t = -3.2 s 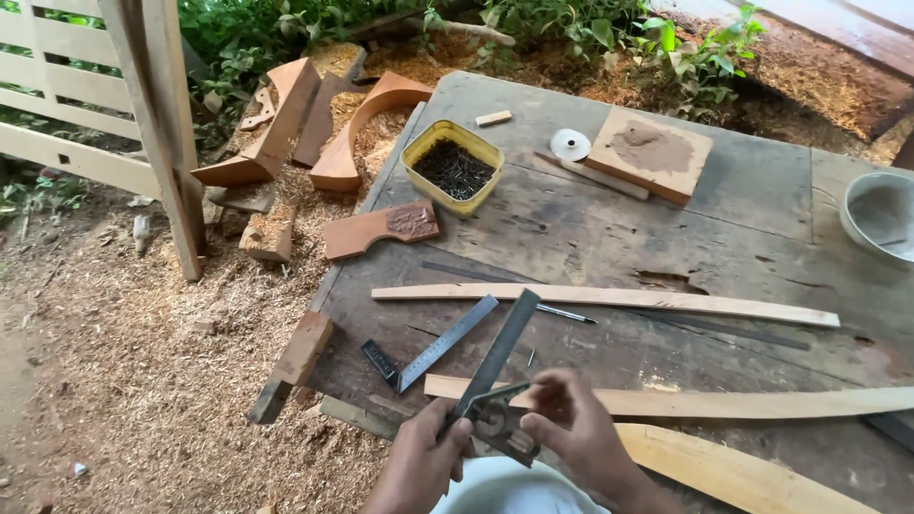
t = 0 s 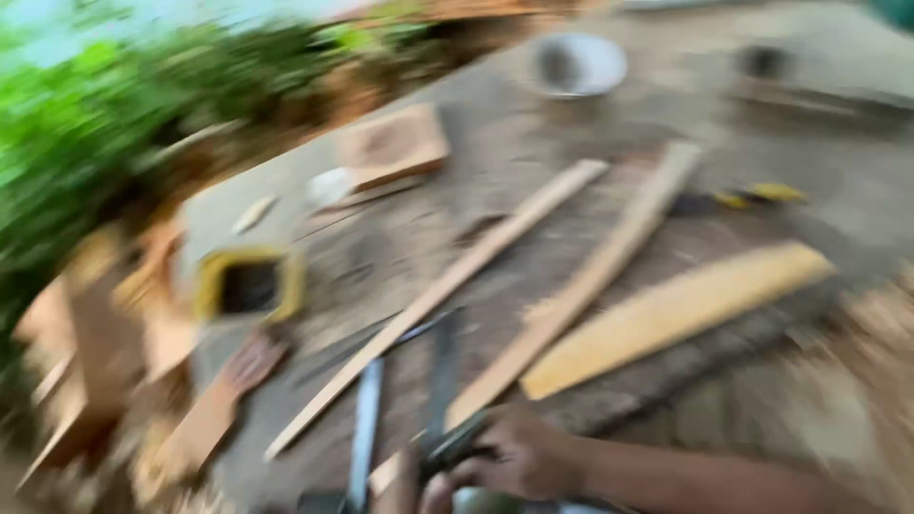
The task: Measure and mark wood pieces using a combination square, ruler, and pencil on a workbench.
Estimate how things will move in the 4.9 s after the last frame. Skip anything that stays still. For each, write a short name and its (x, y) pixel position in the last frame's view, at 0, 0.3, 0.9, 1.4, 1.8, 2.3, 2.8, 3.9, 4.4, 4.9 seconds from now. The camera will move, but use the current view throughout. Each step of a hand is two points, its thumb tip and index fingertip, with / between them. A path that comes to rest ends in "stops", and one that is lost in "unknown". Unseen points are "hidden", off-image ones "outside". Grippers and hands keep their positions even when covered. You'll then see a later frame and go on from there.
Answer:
grooved steel ruler blade of combination square: (440, 393) (449, 393) (438, 392) (394, 413) (373, 411) (386, 434) (384, 439) (372, 496) (380, 498) (378, 503)
dark cast-metal head of combination square: (464, 443) (450, 442) (443, 467) (416, 407) (408, 441) (417, 474) (417, 475) (400, 465) stops
left hand: (433, 474)/(438, 443) (417, 501)/(424, 504) (417, 505)/(420, 507) (395, 438)/(398, 394) (394, 483)/(377, 431) (398, 507)/(388, 459) (395, 510)/(382, 464) (356, 510)/(361, 452) (363, 499)/(368, 439) (358, 507)/(364, 445)
right hand: (470, 475)/(455, 467) (445, 459)/(450, 481) (441, 478)/(463, 498) (426, 399)/(373, 375) (425, 446)/(377, 403) (434, 488)/(396, 435) (438, 494)/(394, 441) (421, 478)/(381, 420) (426, 467)/(385, 414) (426, 470)/(385, 416)

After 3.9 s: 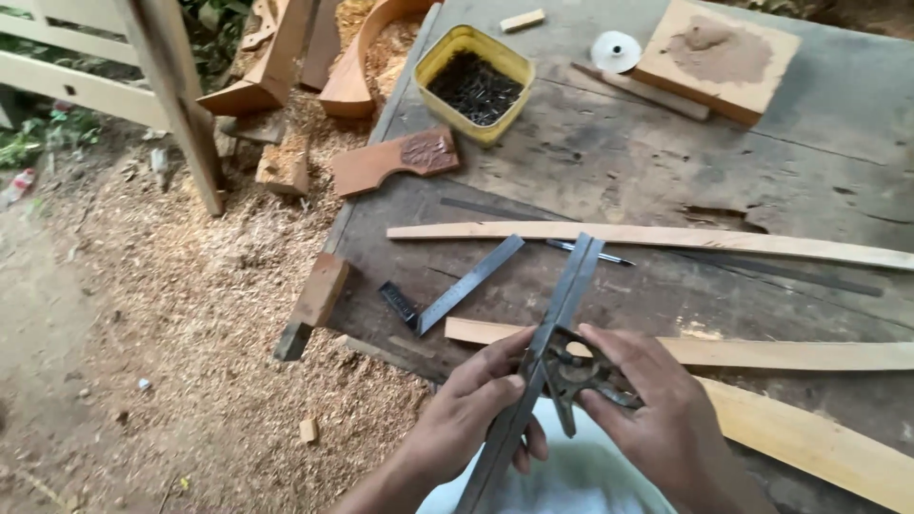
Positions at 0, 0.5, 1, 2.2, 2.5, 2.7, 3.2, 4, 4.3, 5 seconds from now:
grooved steel ruler blade of combination square: (530, 376) (533, 383) (528, 384) (563, 353) (594, 314) (593, 319) (604, 320) (505, 345) (503, 357) (524, 386)
dark cast-metal head of combination square: (574, 374) (584, 370) (577, 370) (579, 382) (591, 355) (591, 361) (602, 363) (533, 364) (531, 375) (532, 419)
left hand: (515, 378)/(534, 329) (527, 375)/(547, 323) (520, 378)/(542, 325) (506, 361)/(529, 326) (465, 350)/(475, 326) (443, 348)/(453, 329) (430, 352)/(439, 329) (463, 328)/(511, 314) (505, 373)/(516, 327) (520, 427)/(535, 373)
right hand: (581, 399)/(588, 324) (590, 393)/(593, 321) (585, 393)/(587, 321) (567, 374)/(550, 335) (599, 359)/(549, 363) (599, 368)/(548, 373) (611, 368)/(559, 374) (543, 377)/(545, 323) (538, 401)/(540, 343) (546, 424)/(524, 410)

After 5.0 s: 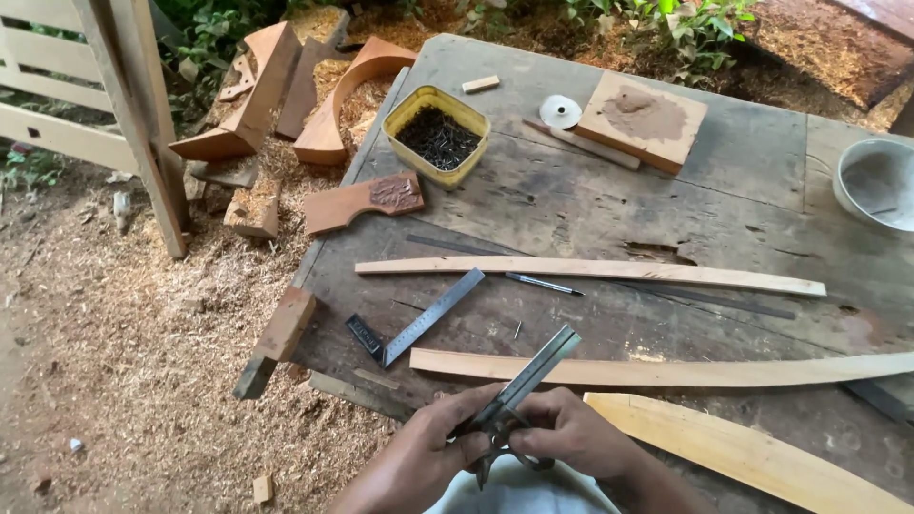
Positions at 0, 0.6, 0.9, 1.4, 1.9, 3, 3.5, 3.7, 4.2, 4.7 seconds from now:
grooved steel ruler blade of combination square: (496, 408) (497, 409) (505, 414) (500, 409) (504, 412) hidden (456, 439) (470, 440) (496, 471) (482, 460)
dark cast-metal head of combination square: (503, 440) (503, 435) (512, 438) (509, 433) (516, 433) (538, 434) (516, 491) (501, 502) (499, 510) (527, 502)
right hand: (516, 445)/(496, 434) (517, 453)/(506, 446) (518, 454)/(503, 444) (510, 451)/(498, 437) (511, 452)/(494, 425) (543, 431)/(546, 431) (516, 490)/(506, 477) (496, 505)/(489, 489) outside/(514, 491) (538, 513)/(522, 474)

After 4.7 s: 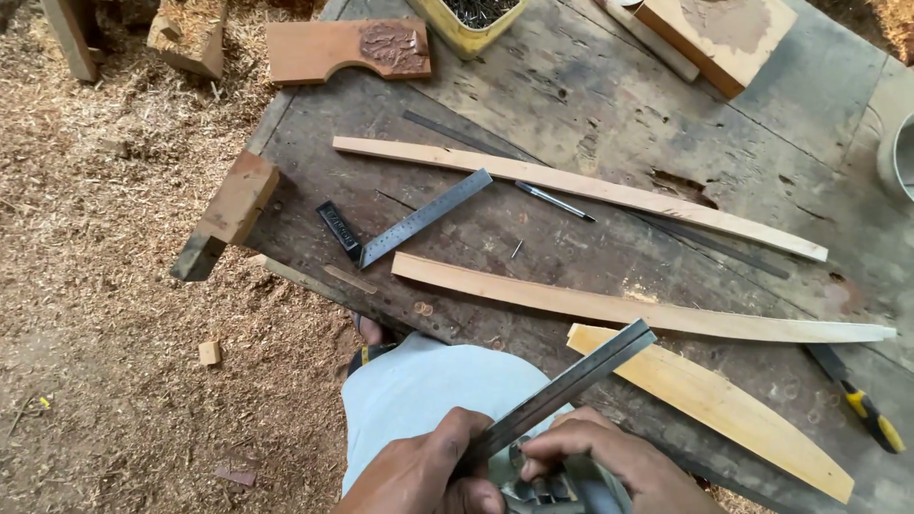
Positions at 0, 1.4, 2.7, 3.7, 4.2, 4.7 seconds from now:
grooved steel ruler blade of combination square: (503, 431) (369, 306) (255, 339) (265, 484) (271, 415) (280, 401)
dark cast-metal head of combination square: (550, 483) (536, 405) (509, 383) (526, 432) (534, 443) (529, 441)
left hand: (501, 484)/(485, 431) (341, 310)/(355, 274) (319, 353)/(299, 325) (267, 450)/(312, 493) (316, 451)/(292, 430) (335, 424)/(304, 404)
right hand: (569, 504)/(541, 446) (567, 431)/(552, 394) (557, 398)/(526, 372) (555, 489)/(538, 433) (574, 511)/(539, 445) (568, 503)/(540, 440)

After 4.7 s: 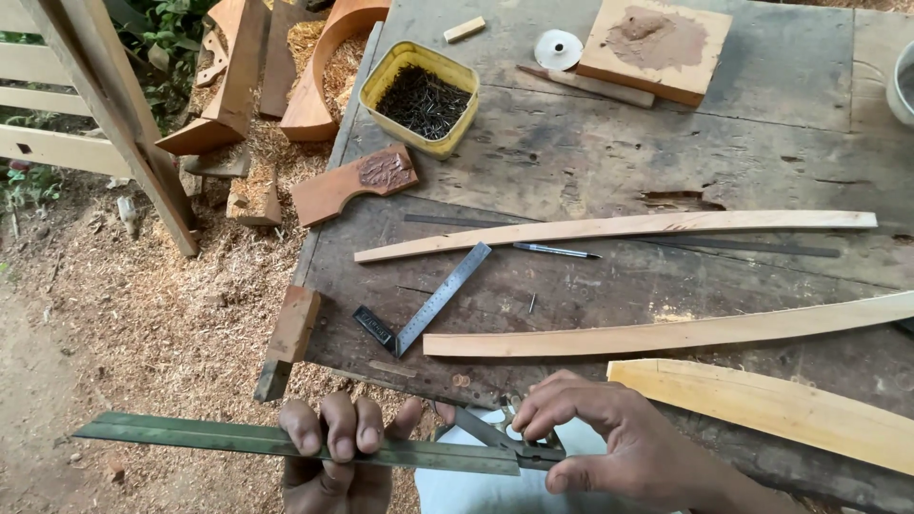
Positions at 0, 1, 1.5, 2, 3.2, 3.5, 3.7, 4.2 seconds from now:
grooved steel ruler blade of combination square: (297, 444) (317, 434) (288, 461) (295, 449) (313, 499) (319, 492) (322, 489) (359, 486)
dark cast-metal head of combination square: (514, 441) (512, 427) (504, 441) (504, 439) (487, 474) (488, 453) (496, 455) (512, 464)
left hand: (342, 455)/(318, 444) (334, 438)/(323, 429) (328, 470)/(309, 455) (334, 457)/(316, 440) (300, 487)/(318, 485) (341, 489)/(330, 478) (346, 488)/(336, 476) (314, 471)/(346, 469)
right hand: (554, 488)/(529, 440) (540, 484)/(527, 437) (556, 468)/(527, 438) (557, 456)/(529, 433) (534, 493)/(510, 469) (544, 465)/(508, 455) (552, 459)/(511, 456) (562, 481)/(518, 443)

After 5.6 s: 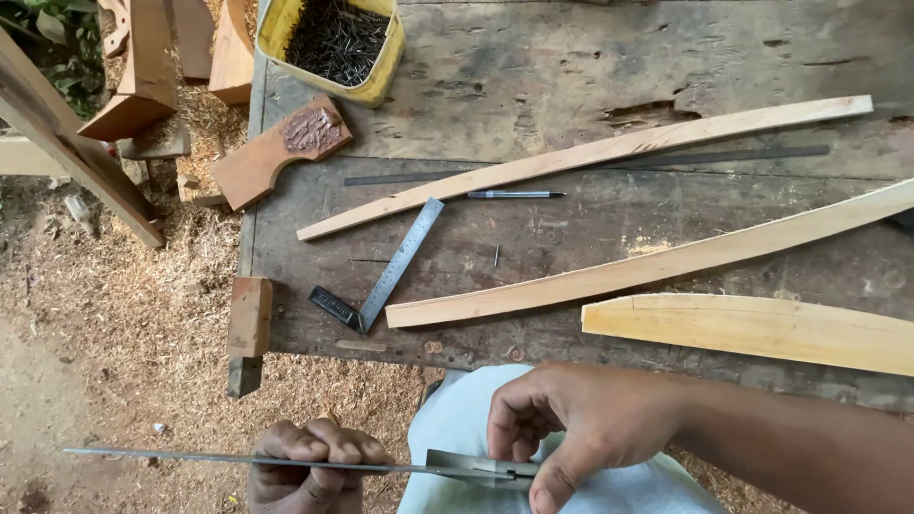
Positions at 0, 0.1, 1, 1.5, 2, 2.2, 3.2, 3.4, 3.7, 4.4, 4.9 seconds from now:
grooved steel ruler blade of combination square: (293, 463) (288, 463) (295, 458) (296, 474) (308, 490) (313, 483) (367, 441) (374, 438) (395, 430) (449, 404) (452, 372)
dark cast-metal head of combination square: (483, 470) (482, 469) (483, 463) (483, 468) (485, 473) (481, 472) (463, 457) (464, 451) (469, 431) (505, 394) (493, 396)
left hand: (328, 467)/(317, 455) (329, 468)/(319, 456) (328, 467)/(321, 455) (340, 475)/(328, 463) (325, 483)/(328, 477) (360, 479)/(350, 467) (372, 448)/(375, 444) (370, 444)/(377, 438) (408, 429)/(412, 419) (435, 449)/(431, 455) (447, 390)/(469, 391)
right hand: outside/(506, 461) outside/(507, 464) (537, 502)/(528, 437) (538, 507)/(534, 443) (541, 507)/(525, 451) (540, 504)/(515, 453) (499, 485)/(491, 435) (492, 474)/(484, 430) (486, 436)/(472, 402) (516, 363)/(494, 368) (483, 364)/(467, 361)

